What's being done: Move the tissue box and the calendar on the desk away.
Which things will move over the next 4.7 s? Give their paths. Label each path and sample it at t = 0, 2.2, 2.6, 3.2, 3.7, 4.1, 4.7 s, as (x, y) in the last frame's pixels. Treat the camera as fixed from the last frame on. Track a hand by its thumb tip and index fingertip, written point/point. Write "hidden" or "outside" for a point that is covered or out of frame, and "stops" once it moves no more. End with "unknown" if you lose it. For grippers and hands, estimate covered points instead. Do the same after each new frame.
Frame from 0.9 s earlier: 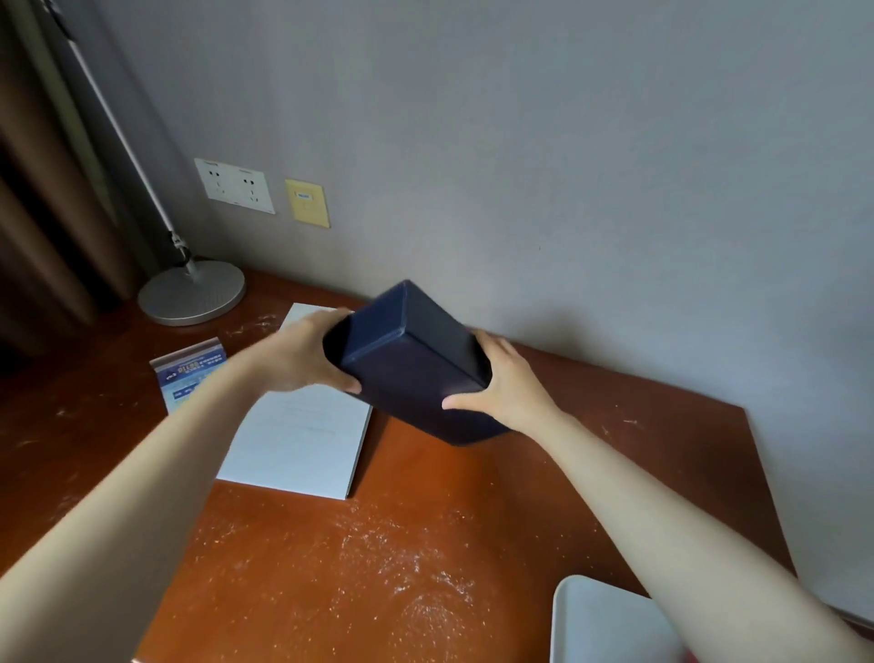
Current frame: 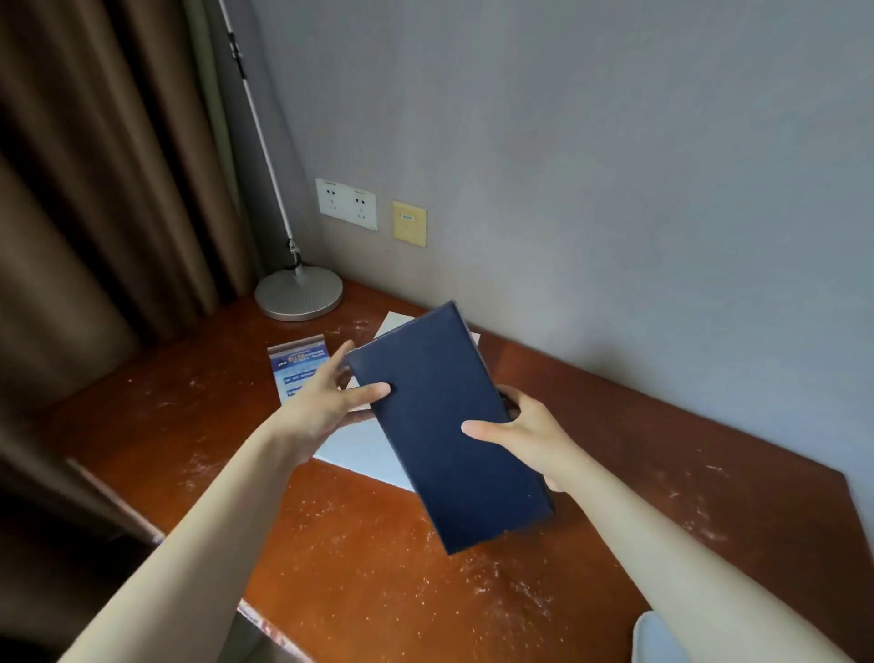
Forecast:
dark blue tissue box: (448, 427) hidden hidden outside outside outside outside

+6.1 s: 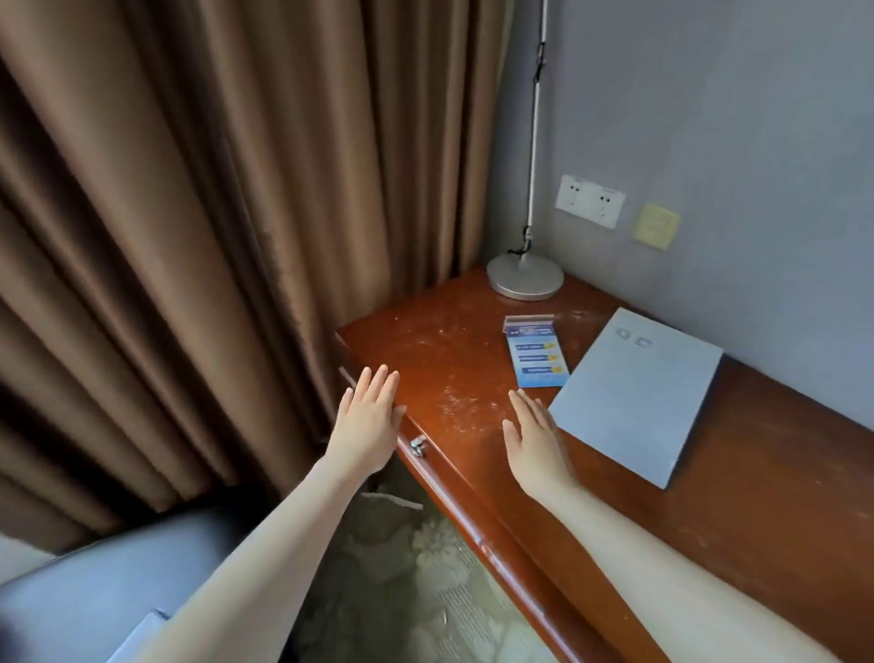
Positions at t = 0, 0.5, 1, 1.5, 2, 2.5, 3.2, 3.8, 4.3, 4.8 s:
purple calendar with white back: (638, 392) (638, 392) (645, 388) (638, 380) (699, 308) (734, 344) (760, 296) (704, 325) (690, 317) (456, 398)
right hand: (502, 415)/(510, 384) (704, 476)/(705, 454) (655, 484)/(685, 439) (637, 457)/(674, 430) (741, 336)/(778, 314) (837, 309)/(844, 267) (850, 245)/(867, 185) (770, 292)/(780, 248) (757, 297)/(762, 314) (506, 338)/(496, 339)

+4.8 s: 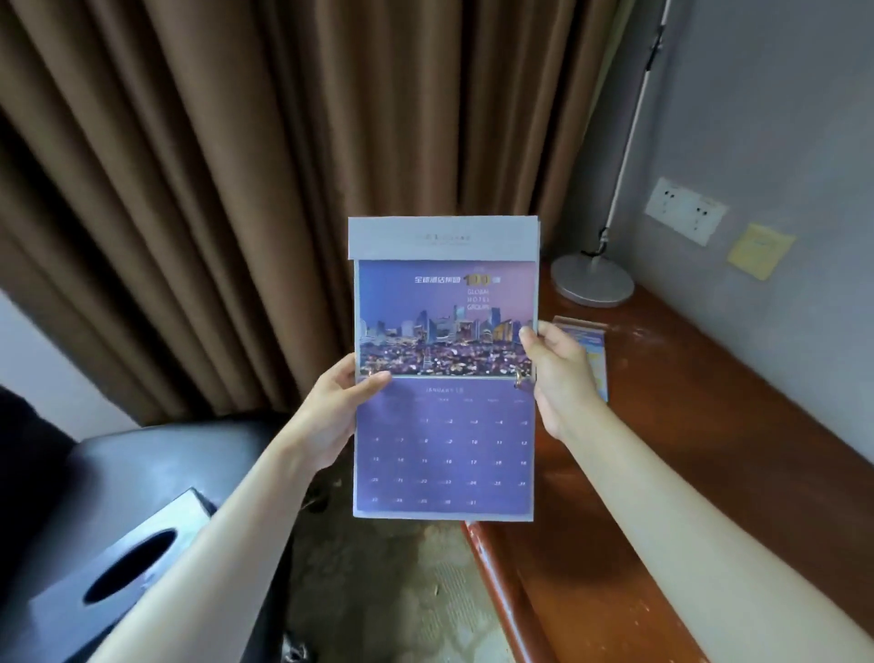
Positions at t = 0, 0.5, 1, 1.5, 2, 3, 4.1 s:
purple calendar with white back: (444, 369) (167, 451) (118, 540) (128, 579) (118, 569) stops
left hand: (390, 375)/(396, 359) (105, 473)/(106, 447) (39, 587)/(47, 554) (58, 620)/(57, 603) (56, 556)/(18, 546) (285, 364)/(287, 328) (539, 369)/(536, 350)
right hand: (520, 327)/(508, 326) (232, 441)/(220, 423) (166, 508)/(151, 498) (172, 530)/(157, 528) (153, 530)/(161, 494) (357, 379)/(369, 350) (581, 377)/(609, 378)

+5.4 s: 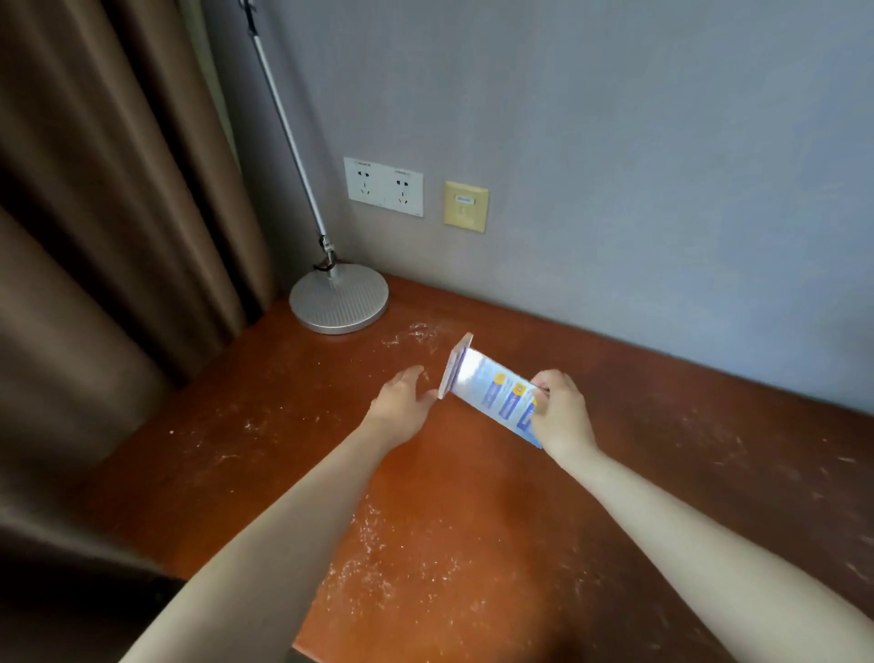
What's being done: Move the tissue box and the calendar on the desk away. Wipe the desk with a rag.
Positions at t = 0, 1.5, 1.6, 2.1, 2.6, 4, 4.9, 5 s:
small blue acrylic sign stand: (492, 391) outside outside hidden outside hidden hidden hidden
left hand: (433, 387)/(417, 360) outside outside outside outside outside/(503, 607) outside outside
right hand: (543, 398)/(530, 390) outside outside outside outside (678, 648)/(650, 582) outside outside

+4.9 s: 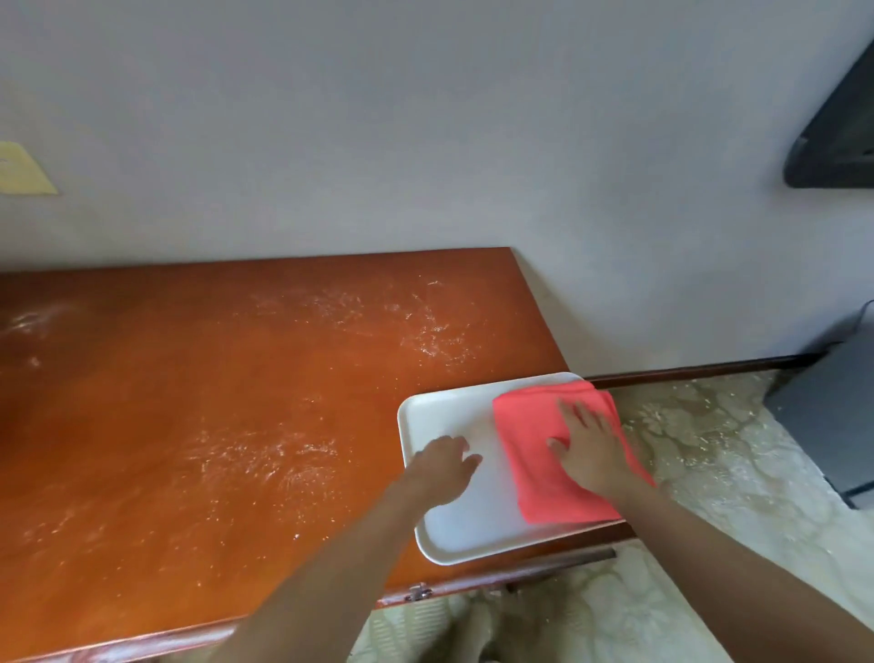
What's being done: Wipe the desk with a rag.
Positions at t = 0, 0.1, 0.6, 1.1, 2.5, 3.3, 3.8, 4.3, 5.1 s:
pink-red rag: (560, 454) (567, 452) (616, 448) (530, 516) outside outside outside outside outside
left hand: (476, 450)/(463, 442) (515, 473)/(496, 479) (569, 471)/(555, 449) (432, 517)/(447, 463) outside outside outside outside outside
right hand: (549, 433)/(563, 393) (544, 435)/(564, 386) (552, 421)/(551, 369) (506, 434)/(452, 432) outside outside outside outside outside

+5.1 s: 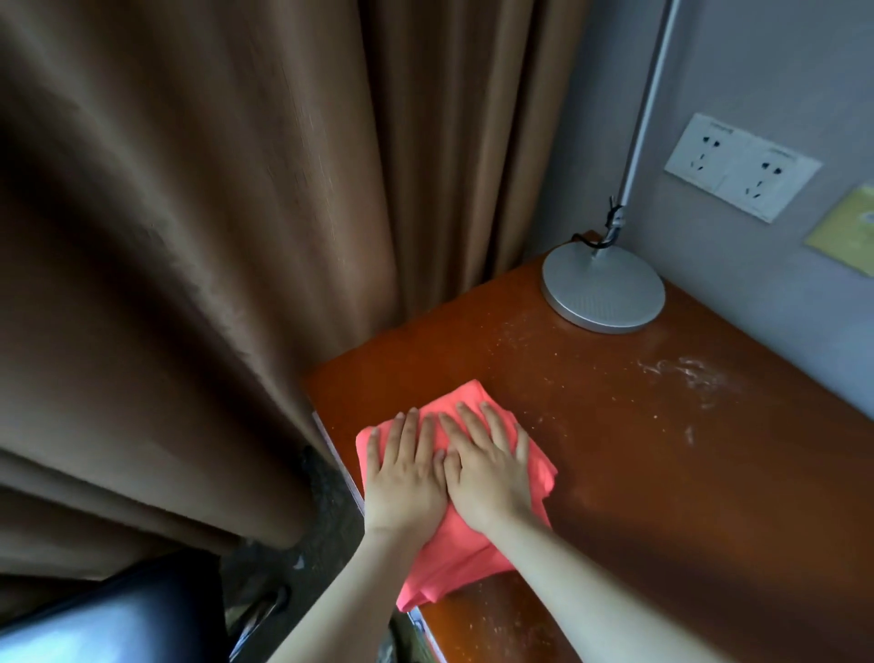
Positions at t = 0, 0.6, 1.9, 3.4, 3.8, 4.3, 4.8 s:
pink-red rag: (456, 492) (433, 408) (501, 432) (503, 350) (545, 416) (528, 446) (490, 349)
left hand: (440, 441)/(427, 400) (411, 358)/(401, 330) (489, 385)/(478, 352) (497, 308)/(495, 285) (536, 367)/(533, 338) (512, 387)/(504, 355) (476, 302)/(468, 280)
right hand: (445, 443)/(440, 404) (421, 360)/(414, 333) (496, 392)/(492, 357) (509, 315)/(514, 293) (548, 375)/(551, 350) (521, 390)/(526, 356) (486, 299)/(501, 275)

